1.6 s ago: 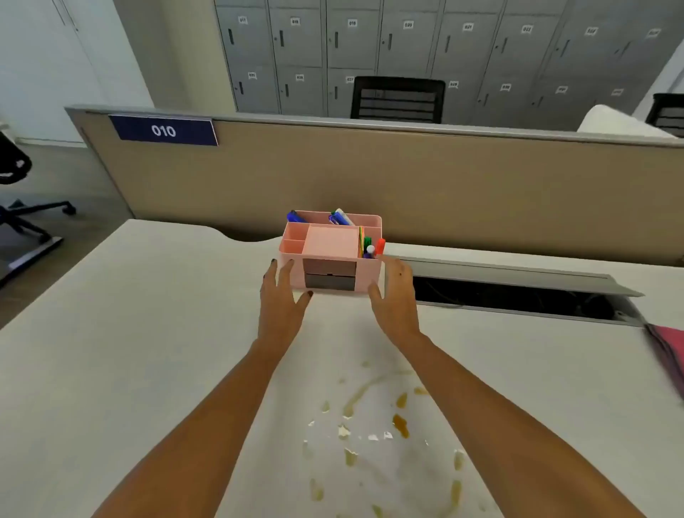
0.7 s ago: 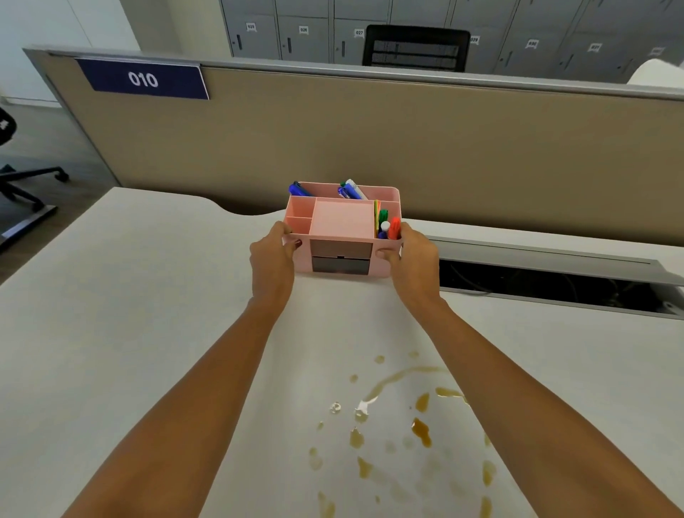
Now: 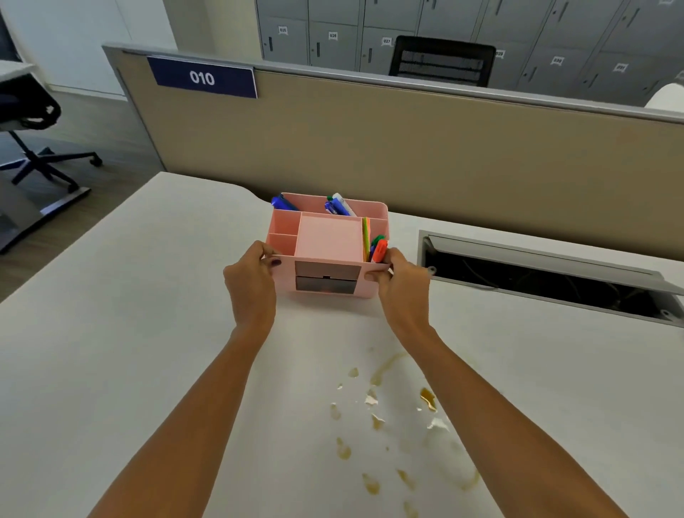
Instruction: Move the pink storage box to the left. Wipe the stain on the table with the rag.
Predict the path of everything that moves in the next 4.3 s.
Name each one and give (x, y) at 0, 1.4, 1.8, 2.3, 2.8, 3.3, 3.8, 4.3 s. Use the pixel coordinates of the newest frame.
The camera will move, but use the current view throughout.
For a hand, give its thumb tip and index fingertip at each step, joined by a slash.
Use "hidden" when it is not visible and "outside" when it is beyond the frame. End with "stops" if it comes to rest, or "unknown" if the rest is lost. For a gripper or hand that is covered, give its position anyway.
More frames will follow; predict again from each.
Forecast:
pink storage box with pens: (328, 247) (206, 327) stops
pink rag with gray trim: outside outside outside outside outside outside outside (554, 438)
left hand: (272, 252)/(273, 255) (95, 398)/(93, 387) (86, 422)/(69, 403) (395, 453)/(416, 423) (598, 441)/(586, 400) (622, 440)/(614, 391) (634, 442)/(628, 421) (497, 454)/(500, 416)
right hand: (370, 267)/(377, 254) (234, 376)/(251, 337) (291, 384)/(279, 359) (507, 427)/(498, 396) outside outside outside (644, 481)/(640, 501)

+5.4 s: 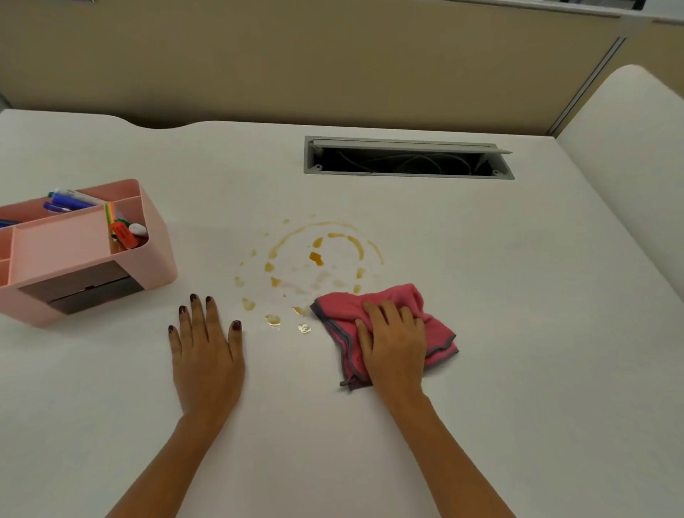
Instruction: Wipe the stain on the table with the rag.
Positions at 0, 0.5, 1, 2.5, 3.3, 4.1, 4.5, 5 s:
pink rag with gray trim: (383, 333) (396, 320) (396, 313) (306, 352) (306, 311) (253, 297) (289, 281) (246, 308)
left hand: (233, 327)/(204, 303) (234, 326)/(205, 303) (232, 327)/(204, 302) (184, 345)/(164, 315) stops
right hand: (366, 317)/(373, 307) (385, 298)/(397, 296) (390, 286)/(401, 282) (287, 337)/(299, 323) (289, 288)/(300, 278) (233, 284)/(244, 270) (273, 262)/(284, 254) (227, 300)/(234, 287)

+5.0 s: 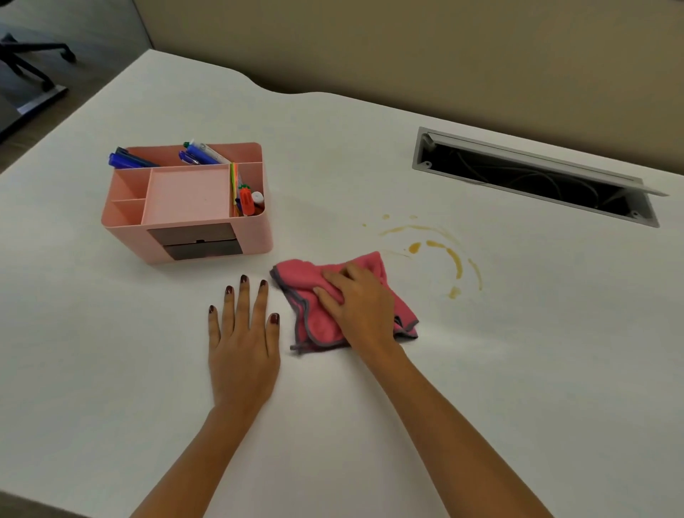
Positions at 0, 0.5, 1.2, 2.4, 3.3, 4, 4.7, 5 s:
pink rag with gray trim: (342, 303) (346, 314) (360, 340) (349, 309) (398, 355) (466, 344) (444, 318) (453, 298)
left hand: (272, 318)/(258, 286) (272, 317)/(258, 284) (268, 328)/(253, 293) (264, 327)/(251, 293) (270, 328)/(252, 294) (311, 335)/(282, 297) stops
right hand: (319, 286)/(326, 274) (325, 294)/(333, 281) (334, 322)/(346, 309) (325, 288)/(339, 272) (376, 332)/(388, 319) (454, 314)/(466, 306) (427, 293)/(439, 283) (442, 270)/(454, 267)

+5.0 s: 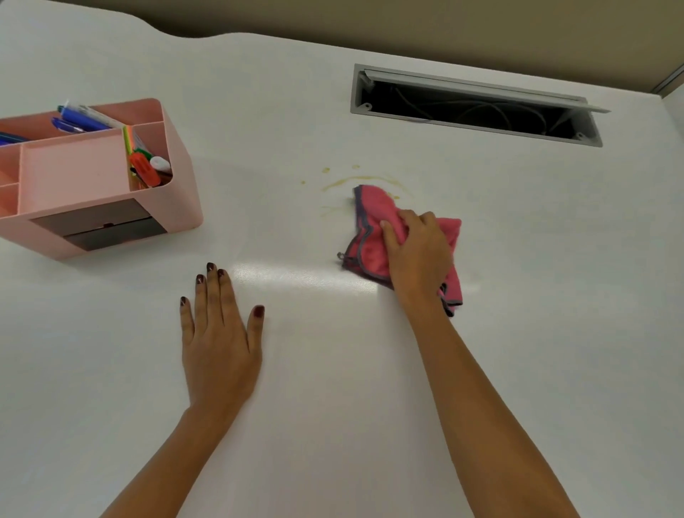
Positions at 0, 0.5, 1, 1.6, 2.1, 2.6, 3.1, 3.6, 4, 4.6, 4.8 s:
pink rag with gray trim: (403, 247) (437, 224) (399, 215) (356, 209) (395, 212) (297, 205) (350, 264) (312, 245) (262, 255) (329, 290) (398, 272)
left hand: (255, 308)/(220, 274) (246, 309)/(219, 276) (247, 308)/(218, 276) (248, 308)/(219, 276) (248, 306)/(219, 274) (247, 307)/(219, 274) (235, 305)/(202, 276) (199, 321)/(160, 292) (191, 321)/(161, 293) stops
right hand: (388, 219)/(401, 214) (433, 195)/(448, 198) (387, 187)/(401, 186) (333, 188)/(346, 180) (389, 181)/(404, 183) (271, 185)/(287, 175) (327, 241)/(339, 228) (287, 219)/(301, 210) (227, 253)/(234, 237) (345, 308)/(320, 313) (399, 292)/(373, 275)

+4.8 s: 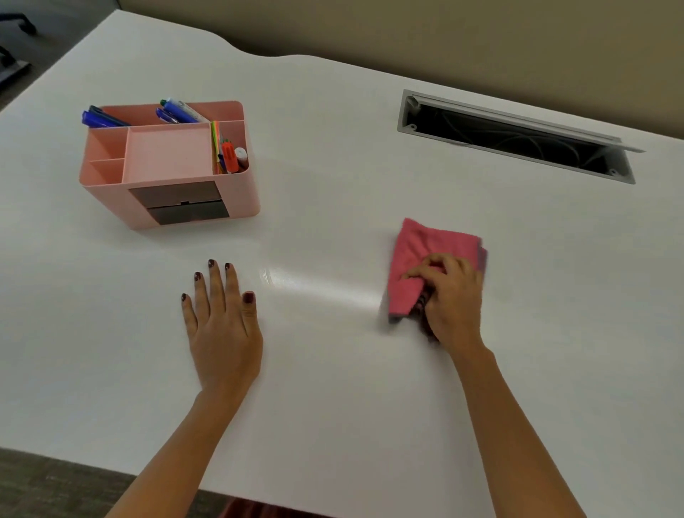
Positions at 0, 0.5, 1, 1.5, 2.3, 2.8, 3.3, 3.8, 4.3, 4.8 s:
pink rag with gray trim: (434, 276) (381, 303) (392, 304) (398, 305) (319, 216) (327, 290) (414, 289) (325, 307) (429, 290) (403, 297)
right hand: (433, 295)/(410, 276) (376, 290)/(385, 272) (381, 291)/(387, 270) (388, 290)/(398, 272) (302, 208)/(305, 189) (313, 298)/(295, 287) (407, 276)/(403, 256) (316, 288)/(322, 272) (424, 275)/(440, 270) (397, 283)/(410, 272)

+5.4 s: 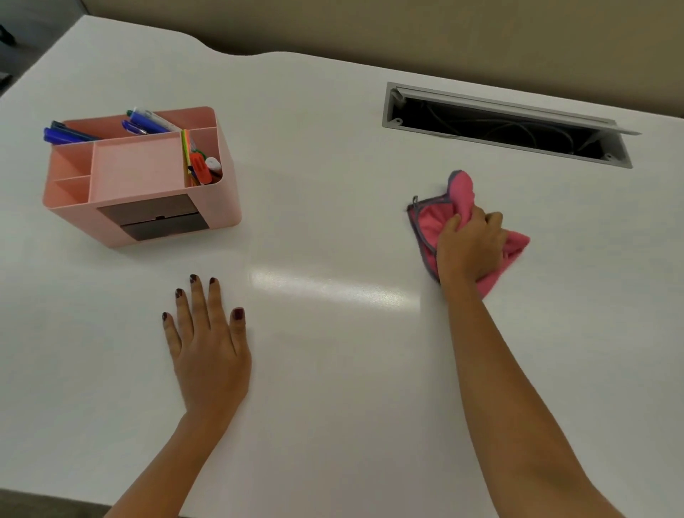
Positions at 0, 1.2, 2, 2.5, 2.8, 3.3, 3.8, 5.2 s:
pink rag with gray trim: (464, 236) (373, 161) (287, 133) (293, 203) (304, 254) (326, 279) (438, 285) (356, 334)
left hand: (235, 311)/(210, 283) (225, 267)/(195, 243) (229, 252)/(200, 237) (228, 257)/(199, 240) (219, 259)/(198, 238) (220, 286)/(197, 260) stops
right hand: (463, 217)/(476, 214) (368, 145)/(380, 141) (269, 124)/(266, 112) (269, 202)/(267, 186) (281, 255)/(277, 236) (307, 268)/(316, 253) (429, 266)/(443, 264) (330, 308)/(343, 281)

